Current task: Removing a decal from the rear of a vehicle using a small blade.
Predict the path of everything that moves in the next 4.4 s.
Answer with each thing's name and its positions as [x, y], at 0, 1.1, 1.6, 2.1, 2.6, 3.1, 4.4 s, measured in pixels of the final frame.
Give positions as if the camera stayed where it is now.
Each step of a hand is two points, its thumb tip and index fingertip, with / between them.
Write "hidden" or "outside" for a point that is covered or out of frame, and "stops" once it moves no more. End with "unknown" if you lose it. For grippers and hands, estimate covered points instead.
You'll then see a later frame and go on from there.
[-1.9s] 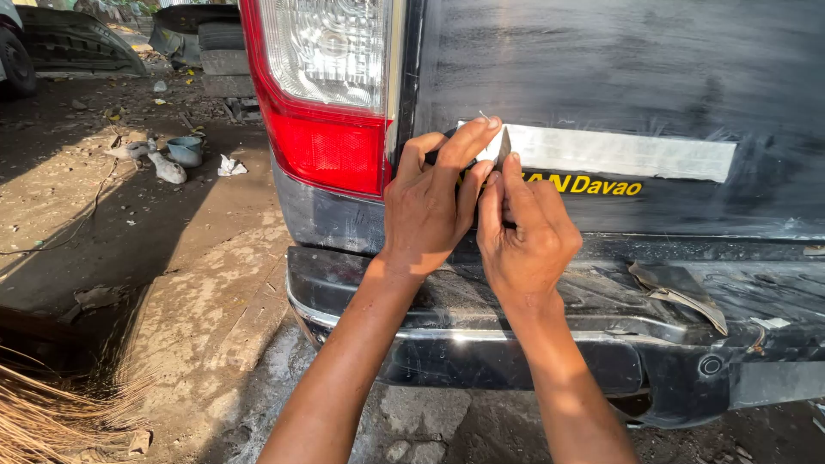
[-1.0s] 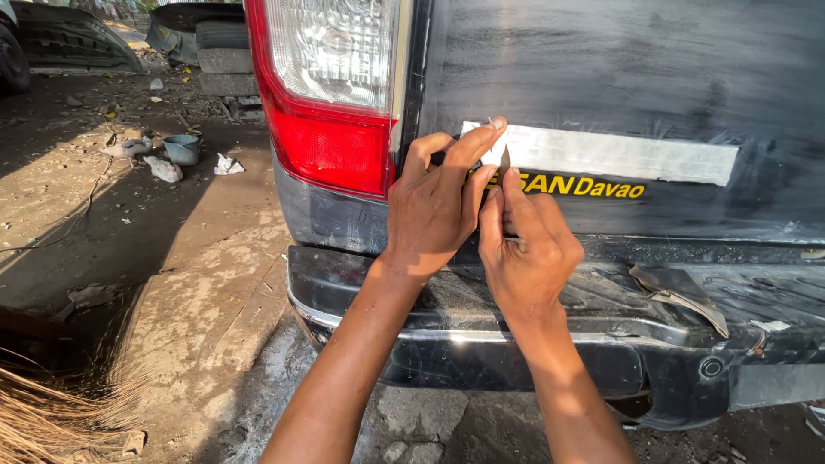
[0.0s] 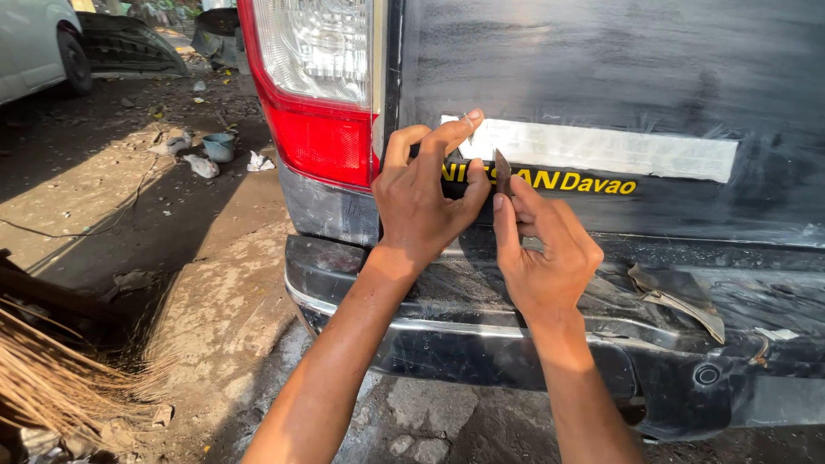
small metal blade: [501, 173] [493, 131] [478, 143] [470, 147] [469, 152] [464, 154] [478, 147]
left hand: [475, 161]/[472, 118] [457, 147]/[446, 125] [450, 150]/[442, 133] [448, 148]/[431, 124] [422, 146]/[417, 132] [414, 152]/[415, 134] [421, 156]/[421, 144]
right hand: [502, 196]/[516, 175] [508, 151]/[511, 126] [488, 169]/[489, 145] [469, 176]/[476, 153] [468, 175]/[478, 154] [458, 179]/[466, 162] [487, 167]/[494, 144]

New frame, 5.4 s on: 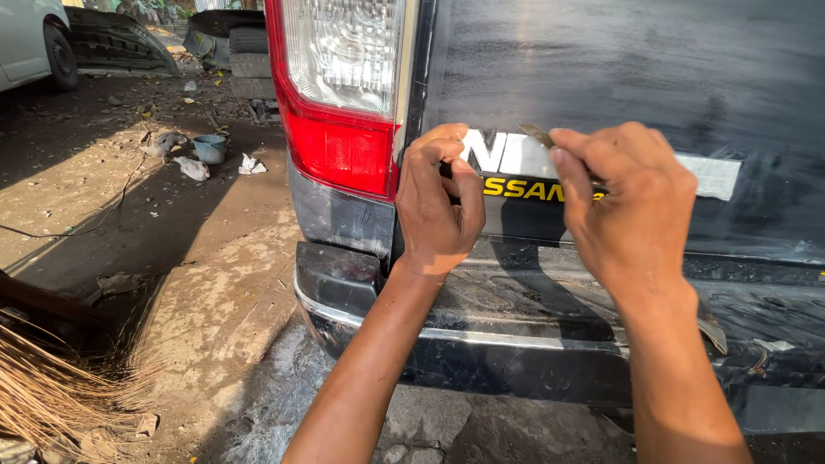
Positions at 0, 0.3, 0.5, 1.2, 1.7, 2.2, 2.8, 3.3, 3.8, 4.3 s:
small metal blade: [539, 137] [532, 177] [500, 203] [486, 197] [537, 213] [558, 214] [566, 214] [567, 212] [567, 204] [526, 152]
left hand: [459, 156]/[453, 144] [455, 139]/[439, 151] [454, 143]/[440, 152] [402, 145]/[391, 141] [470, 169]/[444, 148] [515, 165]/[468, 145] [534, 143]/[496, 134] [550, 127]/[495, 126] [525, 146]/[489, 127] [496, 136]/[468, 125]
right hand: [559, 150]/[559, 131] [532, 199]/[545, 194] [499, 218]/[507, 215] [482, 202]/[482, 201] [533, 228]/[547, 225] [553, 232]/[564, 221] [561, 231]/[571, 220] [560, 233]/[570, 221] [567, 221]/[572, 205] [556, 150]/[536, 140]

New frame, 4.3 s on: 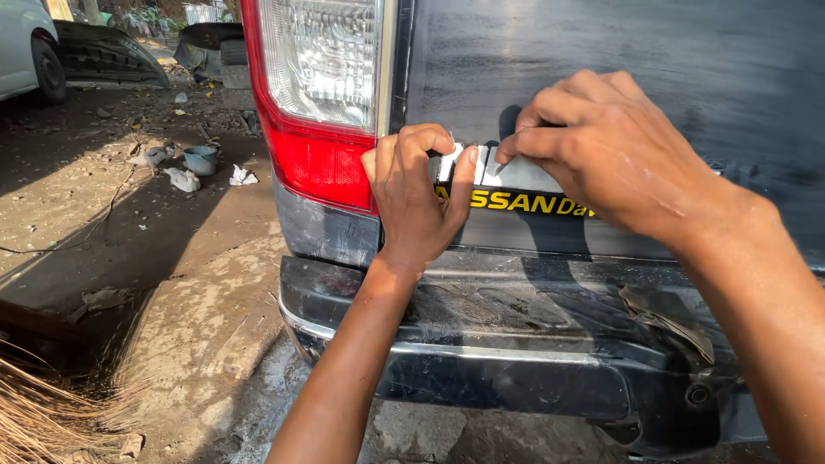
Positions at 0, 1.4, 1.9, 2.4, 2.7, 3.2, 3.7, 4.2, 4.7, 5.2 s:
small metal blade: [501, 166] [489, 177] [486, 176] [489, 174] [487, 177] [489, 174] [487, 176] [497, 165] [583, 129] [610, 185]
left hand: [472, 151]/[443, 142] [459, 147]/[438, 144] [457, 152]/[439, 145] [457, 154]/[439, 145] [456, 153]/[439, 147] [456, 151]/[438, 147] [454, 153]/[439, 149] [456, 154]/[441, 148] [489, 170]/[442, 147] [506, 153]/[488, 89]
right hand: [529, 164]/[510, 154] [528, 173]/[496, 164] [525, 173]/[490, 160] [532, 171]/[500, 161] [529, 171]/[498, 164] [535, 167]/[504, 162] [530, 163]/[495, 160] [545, 155]/[510, 152] [622, 142]/[607, 132] [632, 207]/[629, 195]

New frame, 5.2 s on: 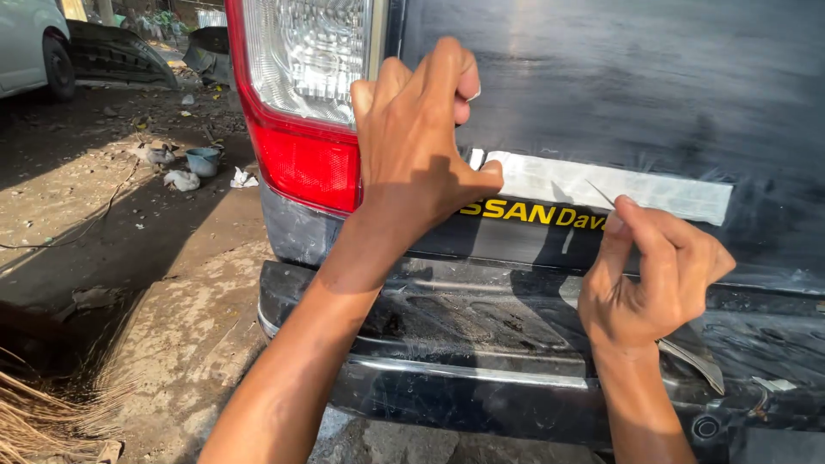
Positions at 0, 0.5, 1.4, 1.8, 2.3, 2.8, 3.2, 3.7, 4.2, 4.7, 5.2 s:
small metal blade: [602, 196] [620, 193] [471, 184] [471, 183] [470, 187] [483, 180] [493, 170] [487, 176] [470, 191] [480, 180] [470, 191]
left hand: [491, 160]/[468, 91] [491, 163]/[471, 101] [462, 162]/[436, 101] [448, 149]/[425, 123] [452, 129]/[432, 127] [453, 130]/[433, 130] [453, 129]/[433, 130] [455, 133]/[431, 133] [452, 130]/[430, 131] [450, 132]/[426, 132] [439, 135]/[423, 129]
right hand: [625, 220]/[621, 207] [620, 204]/[630, 203] [506, 192]/[479, 172] [518, 195]/[481, 171] [522, 185]/[476, 174] [529, 176]/[490, 160] [549, 163]/[495, 143] [541, 166]/[502, 148] [522, 190]/[474, 177] [523, 179]/[482, 167] [517, 191]/[475, 177]

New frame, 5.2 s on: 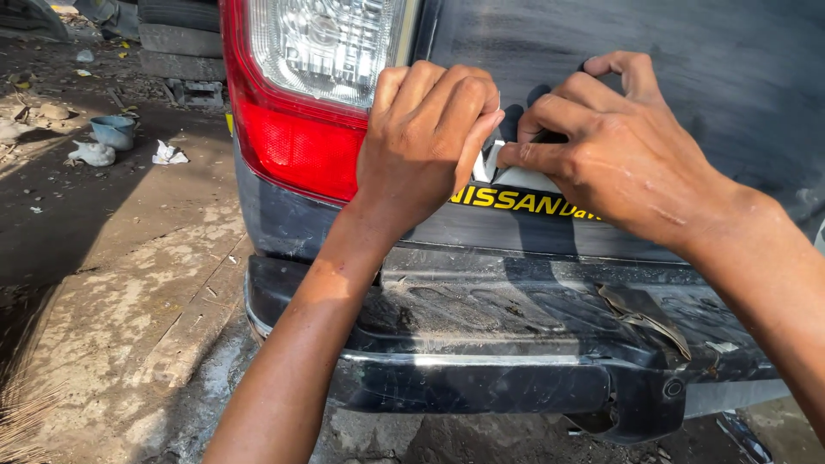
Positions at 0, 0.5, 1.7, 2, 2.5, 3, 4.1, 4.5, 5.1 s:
small metal blade: [500, 173] [495, 177] [502, 166] [514, 155] [536, 136] [559, 129] [591, 102] [612, 218] [612, 216]
left hand: [492, 114]/[483, 107] [492, 111]/[479, 109] [489, 113]/[474, 113] [489, 112]/[478, 113] [509, 114]/[483, 114] [528, 149]/[503, 108] [526, 129]/[511, 100] [535, 166]/[581, 132] [570, 155]/[573, 141]
right hand: [548, 175]/[507, 159] [545, 181]/[505, 165] [550, 163]/[512, 148] [571, 152]/[521, 137] [592, 132]/[558, 119] [584, 122]/[567, 110] [611, 107]/[600, 95] [623, 226]/[633, 218] [621, 227]/[631, 215]

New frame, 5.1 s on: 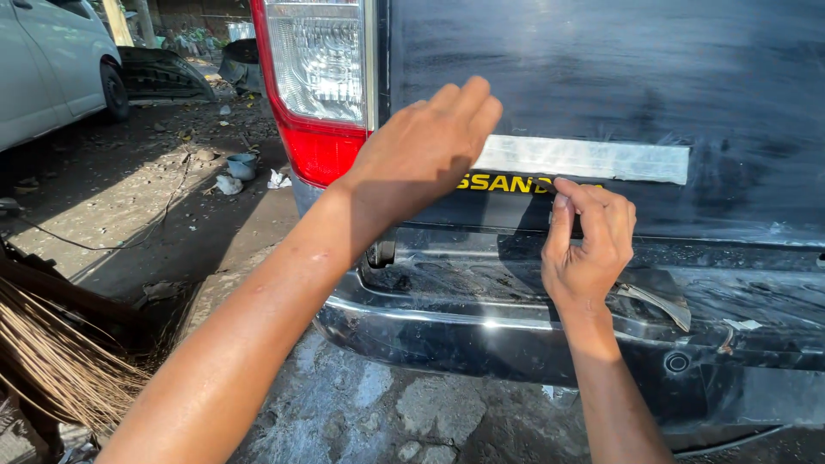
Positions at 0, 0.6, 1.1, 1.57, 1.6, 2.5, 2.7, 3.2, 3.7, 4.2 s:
small metal blade: [547, 186] [543, 186] [538, 193] [544, 191] [544, 191] [478, 163] [456, 151] [443, 160] [443, 159] [516, 158]
left hand: [474, 136]/[473, 124] [466, 181]/[464, 160] [470, 193]/[462, 166] [485, 202]/[465, 171] [487, 202]/[464, 171] [452, 200]/[450, 185] [453, 204]/[450, 176] [450, 207]/[446, 176] [459, 220]/[445, 176] [453, 212]/[452, 160]
right hand: [561, 195]/[560, 182] [551, 199]/[554, 185] [549, 201]/[554, 190] [557, 201]/[560, 189] [557, 201]/[560, 190] [499, 169]/[496, 156] [478, 140]/[465, 133] [457, 157]/[439, 148] [458, 151]/[450, 143] [514, 165]/[529, 167]

